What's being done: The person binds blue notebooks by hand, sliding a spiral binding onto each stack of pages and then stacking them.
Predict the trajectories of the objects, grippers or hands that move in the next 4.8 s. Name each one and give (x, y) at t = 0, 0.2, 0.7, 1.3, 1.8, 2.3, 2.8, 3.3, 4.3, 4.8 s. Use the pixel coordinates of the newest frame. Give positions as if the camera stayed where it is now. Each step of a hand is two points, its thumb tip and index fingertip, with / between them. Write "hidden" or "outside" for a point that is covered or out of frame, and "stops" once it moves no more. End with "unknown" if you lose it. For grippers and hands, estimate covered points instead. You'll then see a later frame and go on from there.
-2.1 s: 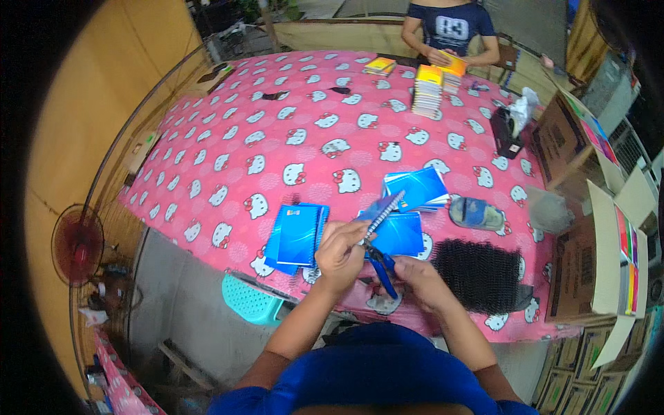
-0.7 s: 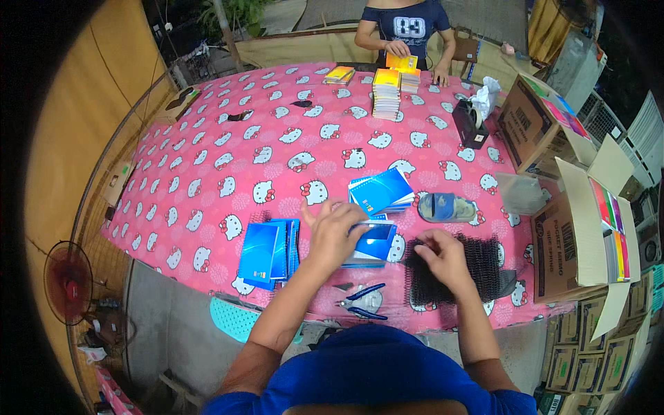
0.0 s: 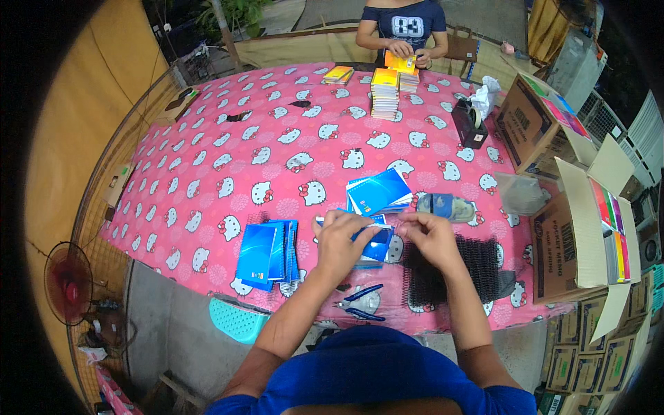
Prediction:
blue-handled cutting pliers: (358, 303) (358, 303) (358, 303) (358, 303) (358, 303) (358, 303) (358, 303) (358, 303) (377, 267) (371, 300)
blue and grey slipper: (447, 207) (447, 207) (447, 207) (443, 205) (452, 213) (402, 203) (414, 183) (454, 210) stops
blue notebook: (358, 230) (360, 230) (358, 229) (362, 229) (371, 228) (366, 231) (363, 237) (360, 233) (363, 230) (272, 233)
black spiral coil: (397, 222) (394, 225) (386, 226) (388, 233) (391, 228) (375, 222) (369, 223) (367, 230) (368, 225) hidden
left hand: (374, 231)/(369, 223) (374, 230)/(370, 224) (374, 232)/(369, 221) (377, 236)/(372, 226) (385, 235)/(377, 215) (357, 222)/(356, 197) (336, 225)/(336, 210) (365, 245)/(358, 240) (356, 249)/(351, 244) (246, 221)/(242, 211)
right hand: (398, 229)/(398, 216) (396, 227)/(395, 217) (392, 227)/(392, 220) (455, 220)/(456, 205) (436, 231)/(434, 205) (418, 215)/(415, 196) (433, 194)/(435, 180) (366, 311)/(360, 283) (383, 278)/(389, 254) (374, 304)/(374, 290)

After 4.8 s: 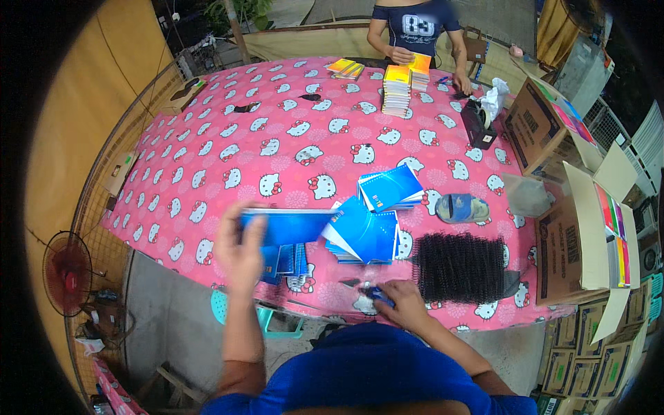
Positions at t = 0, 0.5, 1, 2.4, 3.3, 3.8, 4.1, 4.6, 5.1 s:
blue and grey slipper: (463, 209) (463, 209) (463, 209) (463, 209) (463, 209) (463, 209) (463, 209) (455, 178) (428, 197)
blue notebook: (285, 226) (273, 243) stops
blue notebook: (358, 228) (358, 228) (371, 223) (383, 226) (370, 224) (366, 223) (363, 224) (371, 225) (378, 230)
black spiral coil: hidden hidden hidden hidden (404, 231) (392, 227) (387, 228) (388, 230) (385, 221)
left hand: (258, 213)/(254, 203) (313, 209)/(304, 184) (345, 225)/(336, 207) (387, 236)/(384, 233) (381, 231)/(380, 222) (377, 231)/(376, 220) (376, 232)/(374, 220) (380, 231)/(373, 220) (376, 227)/(372, 204)
right hand: (381, 300)/(381, 285) (390, 249)/(392, 238) (384, 238)/(399, 212) (482, 246)/(488, 248) (400, 236)/(398, 223) (388, 230)/(393, 220) (387, 232)/(391, 218) (455, 203)/(458, 181) (425, 223)/(417, 198)

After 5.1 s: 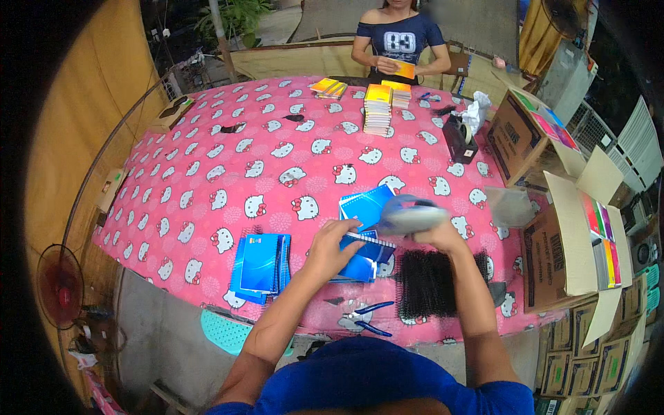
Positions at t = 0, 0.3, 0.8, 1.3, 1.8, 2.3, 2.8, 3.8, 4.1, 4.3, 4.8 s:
blue-handled cutting pliers: (368, 316) (368, 316) (368, 316) (364, 322) (377, 289) (379, 286) (373, 285) (368, 310) stops
blue and grey slipper: (412, 216) (381, 219) (445, 194) (440, 227) stops
blue notebook: (362, 249) (356, 254) (359, 253) (343, 251) (348, 247) (353, 253) (357, 253) (243, 259) stops
black spiral coil: (370, 240) (364, 239) (362, 233) (360, 250) (354, 244) (358, 254) (362, 253) hidden hidden hidden hidden
left hand: (361, 246)/(357, 224) (347, 239)/(339, 216) (336, 242)/(332, 228) (350, 279)/(357, 270) (346, 262)/(341, 251) (354, 267)/(344, 258) (364, 268)/(348, 262) (240, 257)/(223, 256) (355, 247)/(353, 233) (351, 237)/(348, 229) (358, 249)/(354, 239)
right hand: (410, 240)/(402, 217) (400, 231)/(395, 214) (448, 217)/(456, 202) (363, 328)/(359, 307) (376, 299)/(375, 274) (378, 296)/(379, 273) (374, 296)/(379, 272) (449, 261)/(464, 258) (460, 262)/(471, 263) (465, 263)/(471, 266) (389, 253)/(388, 240)

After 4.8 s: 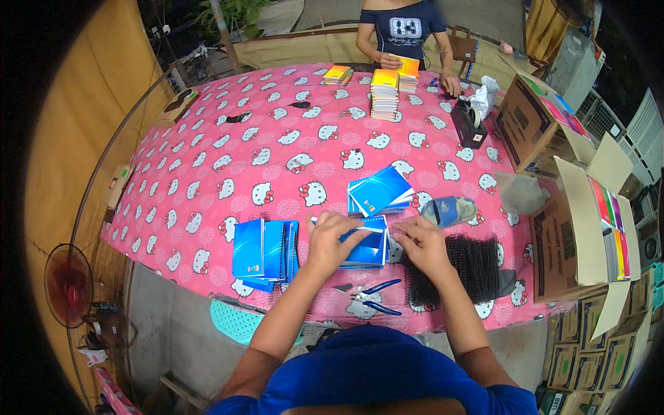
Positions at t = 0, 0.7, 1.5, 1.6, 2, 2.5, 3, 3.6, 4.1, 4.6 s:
blue and grey slipper: (449, 212) (449, 212) (449, 212) (449, 212) (449, 212) (457, 182) (407, 213) (386, 206) (438, 206) (445, 210)
blue notebook: (355, 238) (353, 233) (352, 234) (351, 234) (352, 234) (365, 231) (367, 236) (361, 241) (340, 222) (340, 233)
black spiral coil: (397, 232) (395, 227) (386, 231) (380, 232) (375, 233) (387, 234) (383, 234) (370, 233) (344, 217) (343, 228)
left hand: (364, 234)/(359, 225) (366, 234)/(361, 228) (368, 235)/(361, 229) (367, 236)/(360, 230) (368, 237)/(362, 229) (385, 240)/(376, 227) (381, 242)/(377, 211) (343, 228)/(344, 213) (345, 233)/(333, 223) (340, 235)/(327, 230)
right hand: (396, 238)/(395, 225) (395, 229)/(390, 220) (385, 238)/(386, 228) (383, 237)/(386, 226) (381, 236)/(378, 225) (462, 206)/(465, 192) (430, 228)/(427, 213) (411, 217)/(402, 198) (432, 233)/(443, 221) (379, 309)/(380, 283)

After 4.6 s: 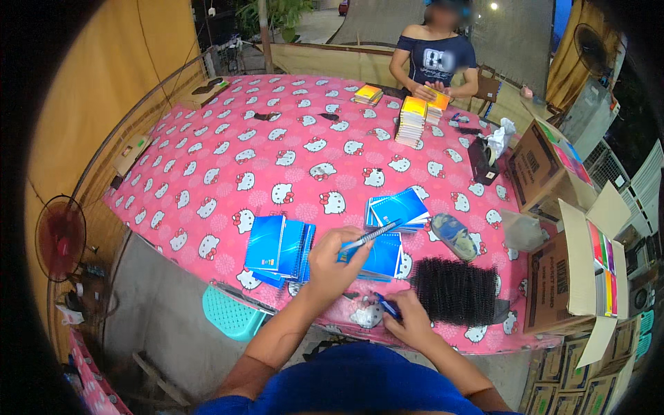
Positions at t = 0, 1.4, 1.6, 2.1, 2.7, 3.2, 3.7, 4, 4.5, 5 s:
blue-handled cutting pliers: (387, 306) (397, 273) (397, 292) (376, 314) (385, 314) stops
blue notebook: (368, 239) (382, 239) (374, 240) (272, 254) (289, 259) hidden hidden hidden hidden hidden
stack of blue spiral notebooks: (280, 250) (280, 250) (280, 250) (280, 250) (288, 253) (290, 277) (332, 314) (319, 316) (322, 317) (313, 324)
black spiral coil: (372, 234) (387, 236) (383, 240) hidden hidden hidden hidden hidden hidden hidden
left hand: (368, 241)/(358, 234) (376, 253)/(375, 247) (372, 258)/(373, 255) (286, 227)/(273, 190) (286, 232)/(292, 238) (275, 283)/(299, 244) (297, 325)/(354, 284) (286, 320)/(344, 272) (286, 321)/(346, 273) (278, 325)/(343, 288)
right hand: (383, 319)/(388, 295) (390, 285)/(394, 261) (403, 278)/(386, 272) (363, 328)/(361, 308) (292, 235)/(294, 240) (277, 293)/(332, 265) (300, 322)/(367, 331) (284, 331)/(359, 339) (279, 335)/(361, 335) (287, 330)/(353, 330)

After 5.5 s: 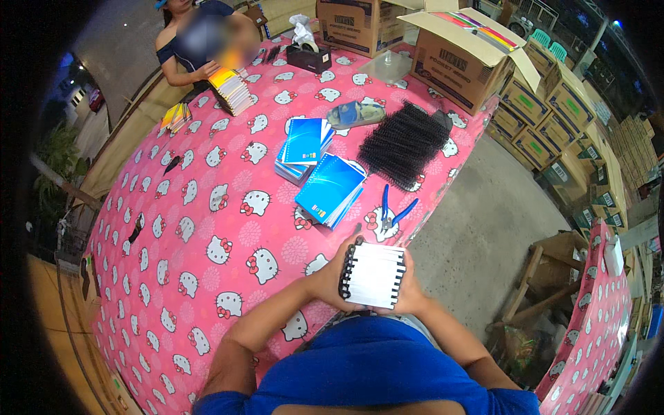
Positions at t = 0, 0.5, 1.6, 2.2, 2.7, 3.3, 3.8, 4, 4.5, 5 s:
stack of blue spiral notebooks: (372, 275) (369, 275) (270, 294) (267, 302) stops
left hand: (358, 309)/(361, 236) (356, 310)/(349, 237) (244, 275)/(261, 269) (235, 294)/(202, 296) (311, 202)/(267, 199) (335, 170)/(325, 167) stops
right hand: (369, 314)/(393, 245) (364, 317)/(393, 247) (265, 295)/(264, 262) (306, 226)/(301, 197) (335, 173)/(332, 160) (402, 125)/(409, 121) (360, 149)/(352, 145) (354, 150)/(345, 145) (351, 153)/(342, 150) (349, 162)/(341, 150)

